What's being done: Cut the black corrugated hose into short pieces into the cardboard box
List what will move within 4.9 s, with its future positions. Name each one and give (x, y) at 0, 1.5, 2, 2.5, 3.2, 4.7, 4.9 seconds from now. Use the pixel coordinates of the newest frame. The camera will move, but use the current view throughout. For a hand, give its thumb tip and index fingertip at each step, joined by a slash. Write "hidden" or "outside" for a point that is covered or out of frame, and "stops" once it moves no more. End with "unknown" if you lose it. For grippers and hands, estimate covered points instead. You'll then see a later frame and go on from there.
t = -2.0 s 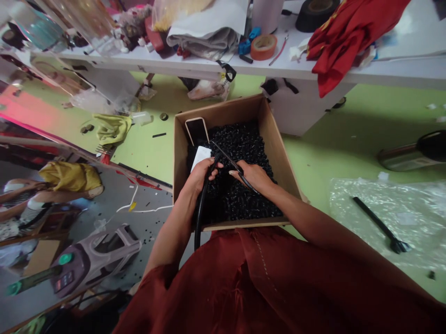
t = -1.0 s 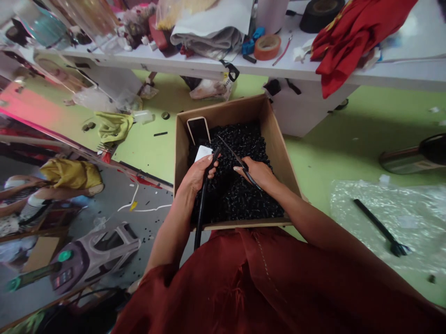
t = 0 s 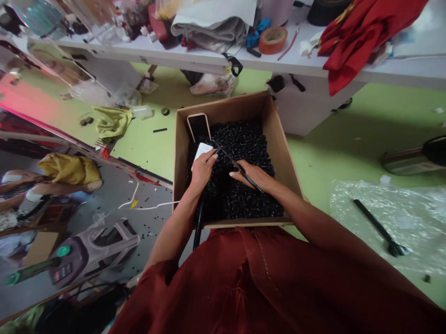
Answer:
left hand: (217, 156)/(219, 150) (217, 158)/(219, 156) (217, 160)/(218, 155) (220, 155)/(220, 150) (220, 155)/(221, 150) (222, 160)/(224, 158) (222, 161)/(224, 160)
right hand: (230, 174)/(234, 167) (239, 174)/(239, 173) (240, 167)/(244, 165) (239, 168)/(243, 158) (233, 173)/(238, 159) (243, 172)/(240, 171) (243, 173)/(241, 172)

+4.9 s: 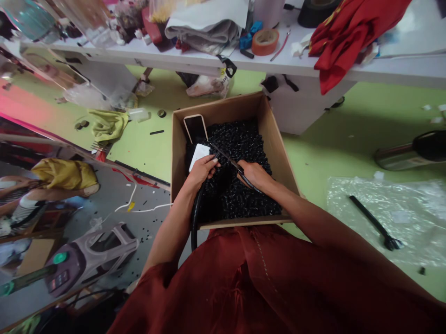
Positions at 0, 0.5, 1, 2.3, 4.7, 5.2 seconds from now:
large black-handled scissors: (236, 166) (238, 166) (246, 159) (255, 148) hidden hidden
left hand: (219, 161)/(221, 160) (218, 161)/(219, 162) (219, 163)/(219, 154) (221, 159)/(221, 154) (235, 183)/(234, 178) (241, 171)/(246, 166)
right hand: (240, 173)/(238, 171) (240, 171)/(239, 169) (245, 163)/(246, 160) (247, 155)/(252, 156) unknown

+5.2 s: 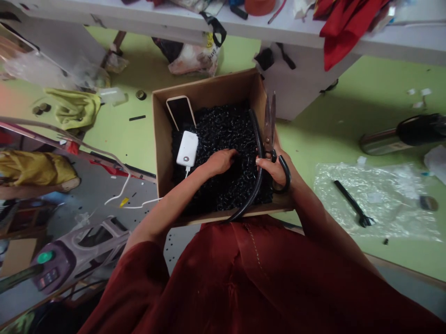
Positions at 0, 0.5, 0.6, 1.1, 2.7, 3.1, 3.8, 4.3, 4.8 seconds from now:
black corrugated hose: hidden (259, 174) (258, 174) (258, 173) (247, 178) (218, 180) (193, 185) (192, 190) (190, 193)
large black-handled scissors: hidden (270, 147) (269, 147) (268, 146) (252, 155) (220, 159) (241, 143) (237, 145) (235, 146)
left hand: (232, 160)/(237, 155) (239, 170)/(239, 172) (235, 173)/(235, 176) (224, 158)/(226, 152) (224, 141)/(232, 144) (210, 131)/(216, 131) (210, 130)/(213, 124) (216, 137)/(216, 128) (216, 140)/(215, 128)

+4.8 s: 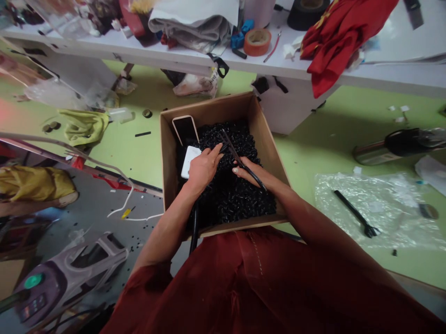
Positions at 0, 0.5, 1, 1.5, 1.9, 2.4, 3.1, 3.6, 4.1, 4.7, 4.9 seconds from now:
left hand: (221, 155)/(219, 144) (222, 157)/(220, 145) (222, 158)/(221, 146) (220, 157)/(220, 146) (215, 147)/(216, 143) (213, 145)/(213, 159) (218, 153)/(213, 164) (219, 154)/(214, 164) (217, 155)/(214, 164) (211, 148)/(215, 153) (213, 149)/(216, 152)
right hand: (232, 170)/(233, 165) (232, 169)/(233, 165) (233, 167)/(234, 168) (238, 169)/(238, 169) (235, 168)/(235, 167) (229, 172)/(231, 166) (230, 171)/(233, 169) (236, 173)/(234, 173) (237, 172)/(235, 174) (232, 170)/(233, 167) (231, 171)/(232, 169)

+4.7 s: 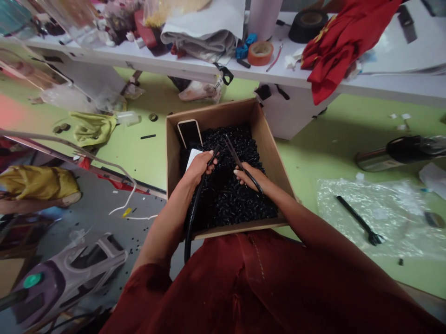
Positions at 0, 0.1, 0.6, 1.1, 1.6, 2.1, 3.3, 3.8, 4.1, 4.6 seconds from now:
black corrugated hose: (194, 204) (196, 204) (198, 205) (198, 211) (198, 212) (198, 212) (197, 208) (220, 239) (240, 265) (239, 257)
large black-handled scissors: (240, 165) (239, 166) (237, 168) (237, 168) (238, 168) (239, 169) (244, 165) (262, 172) (272, 188) (289, 218)
left hand: (215, 151)/(218, 156) (217, 152)/(220, 155) (217, 155)/(218, 151) (222, 158)/(221, 153) (222, 158)/(221, 154) (223, 159)/(225, 156) (225, 156)/(227, 160) (240, 183)/(236, 173) (246, 201)/(241, 192) (250, 224)/(246, 209)
right hand: (234, 172)/(235, 170) (233, 173)/(234, 171) (231, 177)/(234, 173) (231, 176)/(235, 174) (231, 175)/(235, 173) (232, 174)/(236, 171) (238, 170)/(241, 174) (257, 181)/(251, 174) (272, 208)/(260, 189) (287, 238)/(277, 208)

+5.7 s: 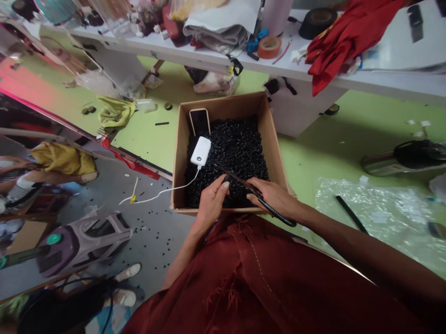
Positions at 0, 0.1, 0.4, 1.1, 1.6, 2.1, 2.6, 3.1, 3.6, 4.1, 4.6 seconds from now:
black corrugated hose: (213, 221) (213, 220) (214, 220) (215, 220) (214, 221) (214, 209) (212, 213) (217, 214) (217, 215) (214, 214) (218, 204)
large black-handled scissors: (254, 191) (253, 191) (255, 192) (256, 191) (255, 190) (261, 179) (263, 188) (259, 190) (257, 189) (257, 185) (260, 172)
left hand: (227, 184)/(231, 177) (228, 183)/(232, 178) (228, 182)/(233, 180) (230, 184)/(233, 180) (229, 185)/(232, 180) (227, 183)/(227, 173) (224, 178)/(229, 175) (230, 182)/(235, 179) (232, 180)/(237, 179) (231, 179)/(236, 178) (227, 179)/(228, 164)
right hand: (249, 195)/(247, 192) (250, 195)/(247, 192) (252, 194)/(250, 193) (256, 196)/(253, 194) (257, 195)/(253, 193) (258, 188)/(255, 182) (257, 199)/(253, 185) (250, 200)/(247, 189) (250, 194)/(249, 191) (252, 189)/(252, 188) (257, 180)/(255, 177)

